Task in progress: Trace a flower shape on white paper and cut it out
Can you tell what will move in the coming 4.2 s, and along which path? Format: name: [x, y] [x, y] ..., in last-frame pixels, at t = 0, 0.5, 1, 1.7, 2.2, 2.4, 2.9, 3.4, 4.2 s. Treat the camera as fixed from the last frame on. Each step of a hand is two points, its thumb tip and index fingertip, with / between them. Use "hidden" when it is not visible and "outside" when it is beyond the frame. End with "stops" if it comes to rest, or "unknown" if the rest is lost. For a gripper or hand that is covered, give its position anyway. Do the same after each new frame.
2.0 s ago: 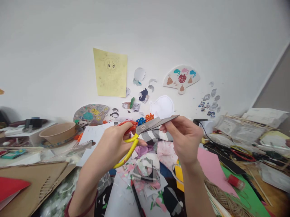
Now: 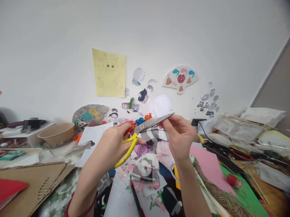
scissors with red and yellow handles: [141, 127] [143, 128] [144, 128] [142, 126] [146, 128] [148, 127] stops
white paper cutout with pencil outline: [160, 107] [162, 107] [163, 107] [156, 108] [159, 107] [161, 107] [162, 107] [163, 106] [166, 106]
left hand: [141, 137]/[129, 139] [141, 139]/[132, 139] [142, 139]/[131, 140] [139, 137]/[132, 131] [149, 134]/[136, 137] [153, 134]/[140, 136] [154, 134]/[140, 135] [152, 134]/[139, 136] [154, 133]/[141, 137]

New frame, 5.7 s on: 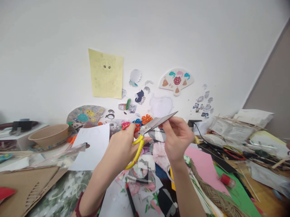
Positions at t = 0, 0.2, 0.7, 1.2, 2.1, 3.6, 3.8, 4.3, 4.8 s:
scissors with red and yellow handles: [145, 129] [144, 128] [145, 128] [145, 129] [145, 129] [141, 127] [139, 124] [140, 124] [146, 129]
white paper cutout with pencil outline: [161, 107] [160, 108] [159, 108] [157, 111] [161, 108] [156, 105] [152, 103] [153, 101] [162, 107]
left hand: [147, 134]/[135, 138] [145, 133]/[134, 137] [145, 134]/[134, 138] [145, 136]/[133, 138] [146, 135]/[135, 138] [145, 133]/[131, 137] [142, 130]/[129, 136] [143, 130]/[128, 135] [149, 135]/[133, 137]
right hand: [164, 119]/[165, 121] [164, 119]/[165, 119] [165, 119]/[165, 120] [167, 118]/[167, 118] [167, 118]/[167, 118] [175, 116]/[174, 117] [175, 118]/[173, 119] [173, 120]/[172, 120] [166, 119]/[166, 120]

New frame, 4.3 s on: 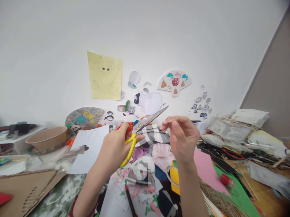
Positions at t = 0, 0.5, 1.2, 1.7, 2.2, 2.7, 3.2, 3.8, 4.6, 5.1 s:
scissors with red and yellow handles: [139, 126] [145, 130] [144, 131] [144, 130] [144, 130] [144, 130] [143, 130] [143, 134] [144, 136] [144, 136]
white paper cutout with pencil outline: [151, 103] [161, 109] [158, 112] [156, 112] [155, 113] [155, 113] [153, 115] [153, 123] [155, 124] [155, 124]
left hand: [142, 132]/[127, 137] [147, 136]/[132, 139] [139, 140]/[130, 138] [143, 137]/[131, 138] [145, 137]/[131, 138] [146, 136]/[131, 139] [144, 139]/[129, 140] [143, 143]/[129, 143] [147, 145]/[128, 144] [149, 147]/[129, 144]
right hand: [171, 121]/[170, 122] [164, 120]/[164, 121] [165, 123]/[165, 123] [163, 124]/[161, 125] [163, 124]/[161, 126] [161, 124]/[159, 124] [160, 124]/[158, 125] [163, 131]/[162, 132] [165, 133]/[165, 133] [166, 132]/[165, 134]

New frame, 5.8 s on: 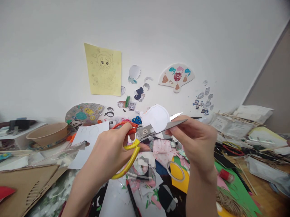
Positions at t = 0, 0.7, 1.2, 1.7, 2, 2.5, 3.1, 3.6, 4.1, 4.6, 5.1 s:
scissors with red and yellow handles: [145, 131] [144, 130] [143, 129] [144, 128] [144, 128] [143, 129] [144, 129] [144, 129] [148, 129] [152, 130] [149, 129]
white paper cutout with pencil outline: [157, 118] [156, 114] [157, 112] [159, 109] [162, 107] [160, 109] [169, 102] [166, 104] [173, 102] [179, 102] [175, 102]
left hand: [147, 142]/[129, 141] [146, 141]/[129, 140] [143, 140]/[129, 139] [147, 139]/[130, 139] [148, 139]/[128, 140] [144, 138]/[129, 139] [149, 139]/[131, 139] [146, 138]/[129, 140] [151, 138]/[132, 141] [158, 142]/[137, 141] [151, 138]/[133, 141]
right hand: [169, 126]/[169, 127] [169, 124]/[168, 125] [169, 122]/[169, 122] [169, 119]/[170, 121] [169, 119]/[170, 120] [168, 119]/[170, 119] [168, 119]/[169, 120] [169, 118]/[171, 119] [173, 117]/[174, 119] [179, 118]/[178, 118] [178, 117]/[176, 117]

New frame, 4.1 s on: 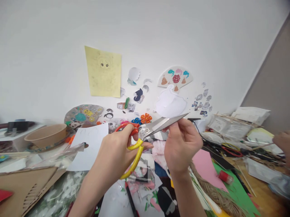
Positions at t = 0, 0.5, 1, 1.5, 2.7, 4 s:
scissors with red and yellow handles: [146, 131] [150, 132] [147, 131] [148, 130] [128, 125] [130, 132]
white paper cutout with pencil outline: [171, 104] [176, 104] [173, 104] [180, 103] [177, 104] [173, 106]
left hand: [149, 140]/[131, 142] [156, 144]/[136, 143] [150, 139]/[132, 142] [152, 140]/[134, 141] [127, 134]/[116, 137] [130, 142]/[115, 140]

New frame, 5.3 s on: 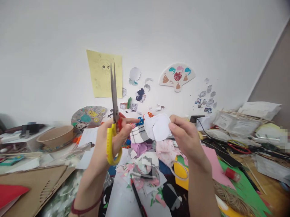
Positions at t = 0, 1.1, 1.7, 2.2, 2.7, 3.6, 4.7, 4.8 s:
scissors with red and yellow handles: [116, 115] [112, 118] [110, 118] [114, 116] [118, 112] [134, 131] [118, 116] [126, 123]
white paper cutout with pencil outline: [158, 127] [144, 127] [143, 125] [143, 127] [148, 120] [172, 103] [141, 125] [141, 126]
left hand: [130, 123]/[125, 131] [142, 126]/[125, 133] [139, 124]/[124, 131] [141, 125]/[125, 131] [130, 123]/[125, 130] [133, 138]/[126, 133] [147, 128]/[127, 126] [149, 129]/[129, 128]
right hand: [168, 122]/[171, 134] [157, 130]/[157, 133] [153, 130]/[155, 131] [154, 129]/[155, 129] [159, 123]/[160, 125] [181, 113]/[179, 115] [153, 128]/[153, 130] [151, 129]/[152, 132]

